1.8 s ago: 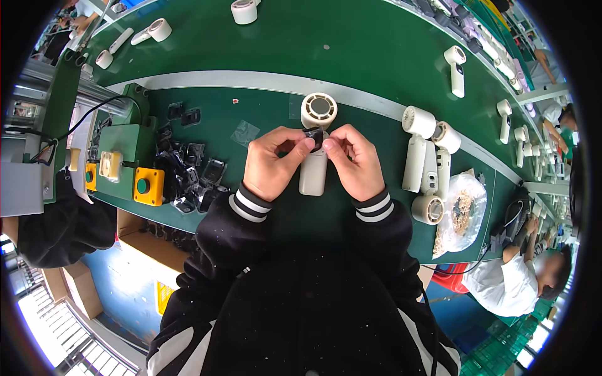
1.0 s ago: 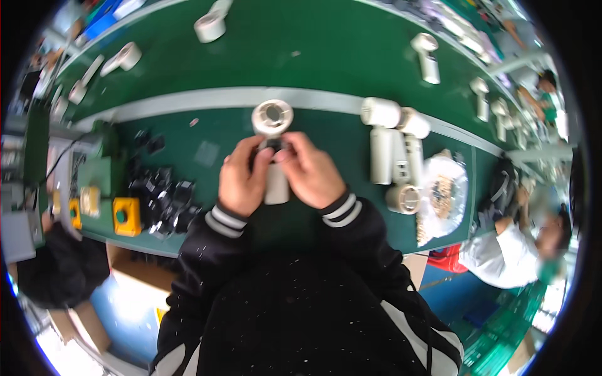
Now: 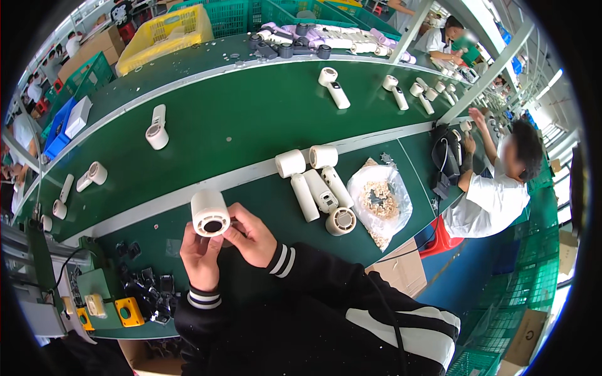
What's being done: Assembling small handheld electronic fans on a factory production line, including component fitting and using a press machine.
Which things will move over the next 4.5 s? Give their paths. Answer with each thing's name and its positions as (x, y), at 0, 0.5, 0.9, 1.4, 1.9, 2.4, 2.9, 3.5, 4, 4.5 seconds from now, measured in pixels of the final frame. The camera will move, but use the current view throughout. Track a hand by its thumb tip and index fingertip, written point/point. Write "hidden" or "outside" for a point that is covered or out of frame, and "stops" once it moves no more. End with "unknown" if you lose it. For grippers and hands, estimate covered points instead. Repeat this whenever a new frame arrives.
white handheld fan: (212, 221) (218, 207) (223, 210) (198, 205) (186, 209) (214, 158) (262, 92) stops
white handheld fan: (157, 129) (157, 129) (157, 129) (157, 129) (157, 129) (157, 129) (208, 105) (212, 220) (244, 211) (247, 222)
black display cover: hidden hidden hidden (195, 207) (187, 208) (219, 151) (263, 86) (263, 86) hidden hidden
left hand: (219, 234)/(211, 223) (229, 216)/(217, 204) (240, 214)/(230, 199) (214, 201)/(204, 183) (211, 200)/(203, 182) (243, 203)/(216, 181) (256, 206)/(239, 186) (233, 215)/(209, 194) (269, 232)/(245, 209) (180, 286)/(168, 270)
right hand: (223, 229)/(218, 221) (236, 208)/(223, 194) (249, 206)/(235, 192) (228, 218)/(223, 209) (226, 225)/(226, 209) (245, 162)/(240, 168) (217, 122)/(219, 94) (256, 188)/(237, 201) (378, 182)/(377, 178) (389, 174)/(392, 174)

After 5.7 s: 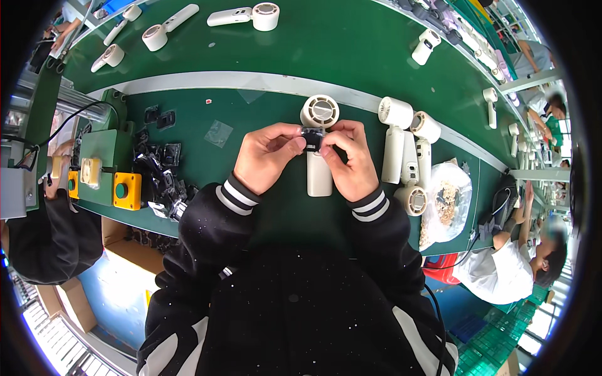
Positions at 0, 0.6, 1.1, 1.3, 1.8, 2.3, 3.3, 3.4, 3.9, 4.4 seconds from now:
white handheld fan: (320, 146) (320, 146) (320, 141) (328, 126) (347, 138) (338, 78) (386, 42) stops
white handheld fan: (245, 16) (245, 16) (245, 16) (245, 16) (245, 16) (245, 16) (300, 78) (307, 96) (318, 146) (318, 146)
black display cover: (312, 138) (321, 143) (318, 138) (324, 143) (333, 107) (339, 77) (388, 41) stops
left hand: (300, 142)/(303, 134) (315, 148)/(313, 138) (312, 151)/(309, 130) (317, 149)/(319, 123) (334, 152)/(337, 135) (328, 102)/(313, 74) (308, 106)/(312, 100) (300, 107)/(303, 98) (164, 143)/(163, 123) (174, 131)/(161, 126)
right hand: (323, 149)/(324, 145) (330, 143)/(336, 145) (324, 147)/(327, 133) (332, 146)/(336, 123) (348, 154)/(344, 131) (337, 108)/(326, 112) (323, 70)/(324, 52) (329, 98)/(324, 71) (449, 180)/(445, 174) (442, 185)/(445, 185)

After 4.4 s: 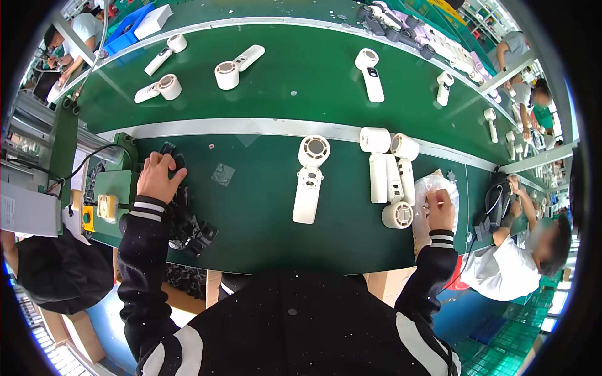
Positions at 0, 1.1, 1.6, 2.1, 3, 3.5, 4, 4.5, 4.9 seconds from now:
white handheld fan: (309, 179) (309, 179) (309, 179) (309, 179) (309, 179) (306, 176) (305, 175) (313, 165) (326, 157)
black display cover: hidden (206, 174) (294, 175) (291, 172) (304, 171) (324, 171) (308, 171) (313, 166) (313, 155)
left hand: (181, 173)/(169, 169) (206, 177)/(208, 169) (288, 178)/(289, 159) (289, 180)/(287, 168) (297, 171)/(296, 172) (306, 179)/(300, 161) (299, 176)/(295, 166) (304, 172)/(306, 153) (311, 177)/(314, 154)
right hand: (431, 196)/(434, 195) (329, 191)/(327, 185) (326, 187)/(315, 186) (319, 190)/(320, 188) (311, 181)/(320, 172) (329, 176)/(336, 172) (308, 181)/(320, 181) (314, 174)/(317, 160) (327, 177)/(329, 158)

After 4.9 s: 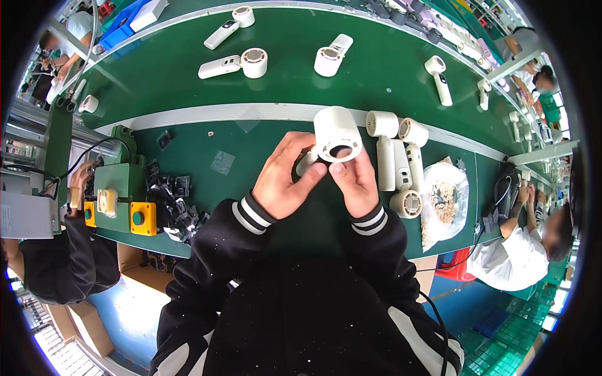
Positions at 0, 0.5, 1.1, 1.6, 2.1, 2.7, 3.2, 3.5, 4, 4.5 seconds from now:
white handheld fan: (332, 141) (314, 117) (337, 52) stops
white handheld fan: (332, 55) (332, 55) (364, 46) (309, 140) (307, 163) stops
black display cover: (318, 139) (316, 125) (339, 47) stops
black display cover: hidden hidden hidden hidden hidden hidden hidden (273, 157) (307, 158) (307, 162)
left hand: (317, 162)/(320, 138) (315, 117)/(311, 112) (312, 132)/(298, 110) (300, 143)/(274, 107) (310, 169)/(296, 151) (182, 182)/(175, 170) (188, 179)/(187, 164) (273, 166)/(268, 146) (298, 165)/(301, 150) (300, 172)/(296, 155)
right hand: (333, 163)/(335, 142) (314, 153)/(315, 146) (334, 58)/(348, 34) (328, 109)/(307, 115) (431, 186)/(434, 181) (446, 174)/(445, 167) (324, 173)/(316, 159) (311, 174)/(314, 170) (311, 164)/(319, 162) (315, 166)/(317, 156)

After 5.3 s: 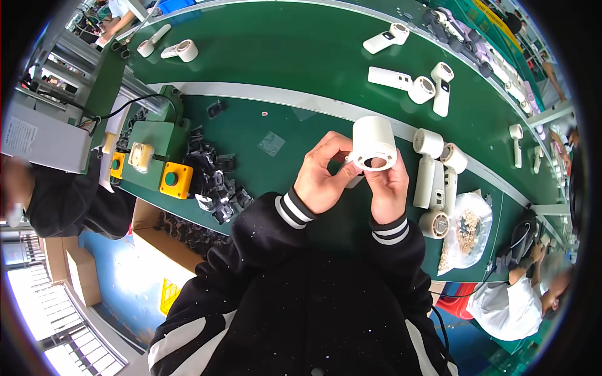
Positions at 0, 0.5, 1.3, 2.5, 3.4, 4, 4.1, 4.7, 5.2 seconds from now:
white handheld fan: (370, 150) (327, 115) (442, 75) stops
white handheld fan: (403, 83) (403, 83) (424, 94) (362, 172) stops
black display cover: (333, 134) (321, 116) hidden hidden hidden hidden hidden hidden hidden
black display cover: hidden hidden hidden hidden hidden hidden hidden (350, 159) (369, 167)
left hand: (359, 166)/(359, 151) (319, 111)/(318, 99) (317, 119)/(305, 100) (221, 186)/(227, 167) (261, 162)/(260, 147) (265, 174)/(265, 157) (270, 174)/(269, 160) (340, 166)/(340, 156) (356, 169)/(353, 161)
right hand: (370, 163)/(371, 149) (322, 141)/(323, 143) (391, 78)/(412, 75) (466, 213)/(467, 214) (405, 183)/(413, 169) (365, 180)/(366, 177) (362, 181)/(365, 177) (377, 176)/(388, 166) (372, 172)/(378, 179)

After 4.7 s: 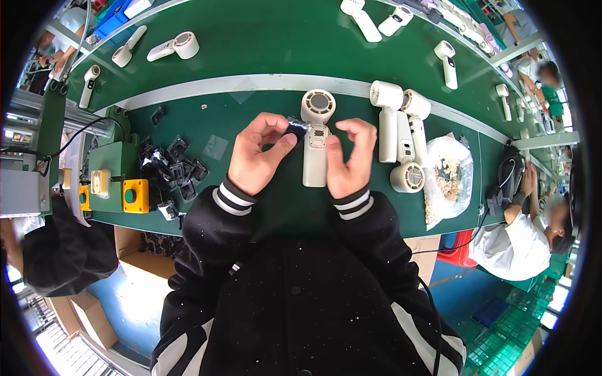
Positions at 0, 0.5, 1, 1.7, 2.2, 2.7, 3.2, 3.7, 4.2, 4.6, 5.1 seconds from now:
white handheld fan: (316, 137) (316, 137) (318, 126) (328, 110) (313, 98) (293, 44) (322, 25) stops
black display cover: (296, 126) (321, 130) (322, 127) (318, 119) (314, 113) (292, 38) (321, 22) stops
black display cover: hidden hidden hidden hidden hidden hidden hidden hidden (264, 128) (298, 91) (411, 49)
left hand: (291, 137)/(288, 126) (311, 137)/(305, 129) (311, 141)/(310, 120) (313, 138)/(312, 120) (287, 105)/(287, 94) (196, 173)/(184, 134) (185, 177)/(178, 154) (182, 157)/(182, 145) (251, 138)/(253, 127) (199, 158)/(187, 125) (187, 166)/(180, 140)
right hand: (335, 138)/(342, 125) (328, 136)/(336, 141) (323, 134)/(327, 118) (324, 133)/(322, 120) (312, 130)/(319, 110) (290, 64)/(289, 66) (286, 90)/(307, 66) (283, 108)/(290, 85) (262, 137)/(263, 118) (291, 101)/(302, 101) (371, 44)/(385, 52)

